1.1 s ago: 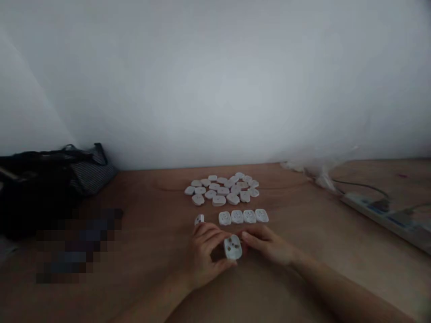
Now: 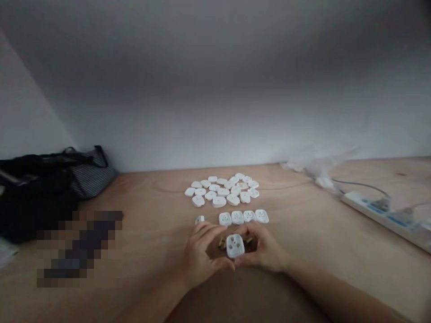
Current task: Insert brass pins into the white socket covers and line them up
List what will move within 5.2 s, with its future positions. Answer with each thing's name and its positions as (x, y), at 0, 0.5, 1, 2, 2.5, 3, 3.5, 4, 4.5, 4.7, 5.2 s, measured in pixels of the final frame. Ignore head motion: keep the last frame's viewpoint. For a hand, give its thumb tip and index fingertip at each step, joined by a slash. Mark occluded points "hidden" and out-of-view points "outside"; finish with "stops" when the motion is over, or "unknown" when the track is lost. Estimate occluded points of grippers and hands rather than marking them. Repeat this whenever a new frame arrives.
white socket cover: (235, 246) (215, 219) (211, 220) stops
white socket cover: (225, 219) (225, 219) (225, 218) (239, 243) (238, 244) (238, 248) (240, 248) (241, 249) (239, 250) stops
brass pin: hidden hidden hidden hidden (230, 246) (234, 250) (236, 250) (238, 251) hidden hidden hidden
brass pin: hidden hidden hidden hidden hidden hidden hidden (223, 244) (231, 242) (232, 244) (233, 246)
left hand: (234, 265)/(225, 226) (204, 233)/(202, 208) (203, 229)/(202, 213) (223, 249)/(224, 248) (230, 246)/(230, 245) (234, 251)/(237, 254) (232, 258)/(236, 241) (222, 245)/(221, 247) (225, 243)/(228, 245) (228, 247)/(232, 249) (230, 249)/(236, 251)
right hand: (236, 264)/(236, 240) (217, 227)/(215, 213) (223, 229)/(219, 210) (239, 259)/(237, 239) (237, 261)/(234, 237) (236, 266)/(232, 239) (237, 267)/(233, 241) (241, 266)/(236, 241) (239, 271)/(233, 241) (238, 273)/(231, 243) (238, 275)/(231, 243)

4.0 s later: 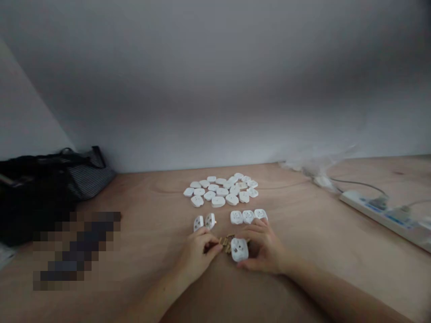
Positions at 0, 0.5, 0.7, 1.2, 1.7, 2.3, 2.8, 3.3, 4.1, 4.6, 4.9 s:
brass pin: (222, 244) (230, 242) (231, 244) (232, 247) hidden hidden hidden hidden hidden hidden hidden
brass pin: hidden hidden hidden hidden hidden hidden hidden hidden hidden (245, 243) (248, 233)
left hand: (220, 245)/(220, 247) (223, 243)/(227, 245) (226, 247)/(231, 249) (228, 249)/(235, 251) (228, 249)/(239, 237) (237, 275)/(234, 236) (235, 266)/(235, 240) (229, 264)/(229, 233) (231, 266)/(231, 237) stops
right hand: (240, 266)/(234, 241) (237, 271)/(232, 241) (237, 273)/(230, 243) (237, 275)/(229, 243) (237, 271)/(232, 230) (237, 277)/(235, 224) (238, 277)/(233, 229) (246, 244)/(244, 246) (250, 247)/(242, 249) (250, 238)/(246, 241) (250, 234)/(243, 234)

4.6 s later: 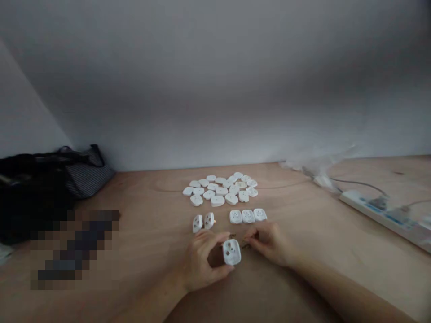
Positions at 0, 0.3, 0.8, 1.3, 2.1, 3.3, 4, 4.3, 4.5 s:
white socket cover: (232, 251) (232, 251) (232, 253) (232, 252) (231, 251) (237, 251) (222, 216) stops
brass pin: (244, 242) (248, 232) (237, 249) (236, 250) (235, 250) hidden hidden hidden hidden
left hand: (230, 265)/(230, 236) (231, 265)/(231, 235) (233, 267)/(233, 237) (234, 264)/(233, 237) (234, 263)/(234, 238) (235, 265)/(240, 241) (209, 234)/(208, 215) (209, 234)/(209, 218) (218, 244)/(220, 241)
right hand: (249, 237)/(246, 240) (250, 234)/(242, 234) (240, 251)/(239, 254) (241, 251)/(238, 255) (242, 255)/(235, 256) (238, 270)/(232, 242) (224, 224)/(221, 210) (226, 226)/(225, 206) (235, 225)/(233, 209)

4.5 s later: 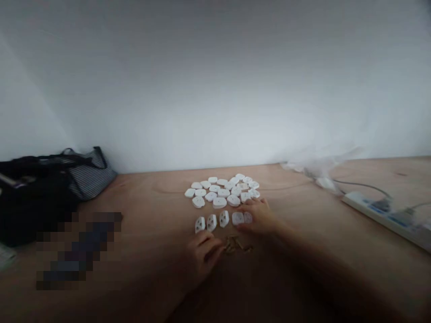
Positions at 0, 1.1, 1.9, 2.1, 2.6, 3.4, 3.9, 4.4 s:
white socket cover: (238, 218) (238, 243) (239, 246) (239, 246) (240, 248) (242, 243) (240, 249) (239, 252)
left hand: (221, 246)/(223, 243) (228, 248)/(236, 249) (230, 253)/(240, 248) (228, 252)/(241, 248) (225, 254)/(239, 250) (225, 241)/(227, 244) (230, 243)/(230, 247) (233, 246)/(233, 248)
right hand: (238, 227)/(236, 211) (241, 258)/(236, 239) (240, 260)/(236, 242) (240, 262)/(235, 239) (241, 262)/(236, 242) (245, 257)/(240, 236) (241, 263)/(236, 241) (240, 269)/(236, 243)

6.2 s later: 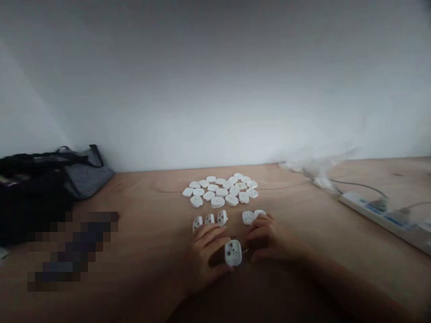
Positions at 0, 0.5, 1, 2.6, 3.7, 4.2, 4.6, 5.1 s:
white socket cover: (233, 253) (233, 254) (233, 253) (234, 249) (235, 232) (232, 215) stops
white socket cover: (248, 217) (248, 217) (248, 217) (248, 217) (248, 217) (248, 217) (248, 217) (246, 233)
brass pin: (245, 251) (245, 249) (244, 241) (238, 246) hidden hidden hidden hidden
left hand: (233, 270)/(232, 240) (234, 271)/(232, 241) (234, 269)/(232, 241) (237, 264)/(233, 237) (231, 252)/(227, 234) (229, 254)/(235, 246) (229, 252)/(235, 233) (231, 250)/(236, 249)
right hand: (250, 265)/(243, 244) (246, 248)/(248, 248) (245, 242)/(240, 246) (237, 245)/(233, 242) (234, 245)/(233, 224) (233, 227)/(230, 206) (248, 228)/(244, 213) (244, 243)/(243, 226)

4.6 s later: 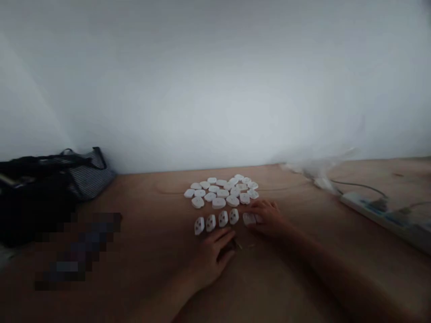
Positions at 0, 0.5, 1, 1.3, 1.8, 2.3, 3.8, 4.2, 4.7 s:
white socket cover: (249, 218) (248, 232) (240, 241) (239, 242) (237, 238) (236, 239) (241, 240) (238, 246) (237, 249)
left hand: (232, 252)/(237, 233) (233, 249)/(238, 248) (225, 239)/(231, 238) (226, 239)/(230, 240) (224, 236)/(228, 236) (230, 239)/(234, 241) (224, 242)/(228, 247) (227, 240)/(230, 237) (232, 242)/(234, 243)
right hand: (249, 228)/(245, 213) (246, 243)/(245, 226) (239, 257)/(235, 236) (242, 263)/(237, 235) (239, 252)/(235, 231) (236, 255)/(233, 235) (243, 256)/(239, 234) (239, 262)/(232, 238) (237, 266)/(231, 240)

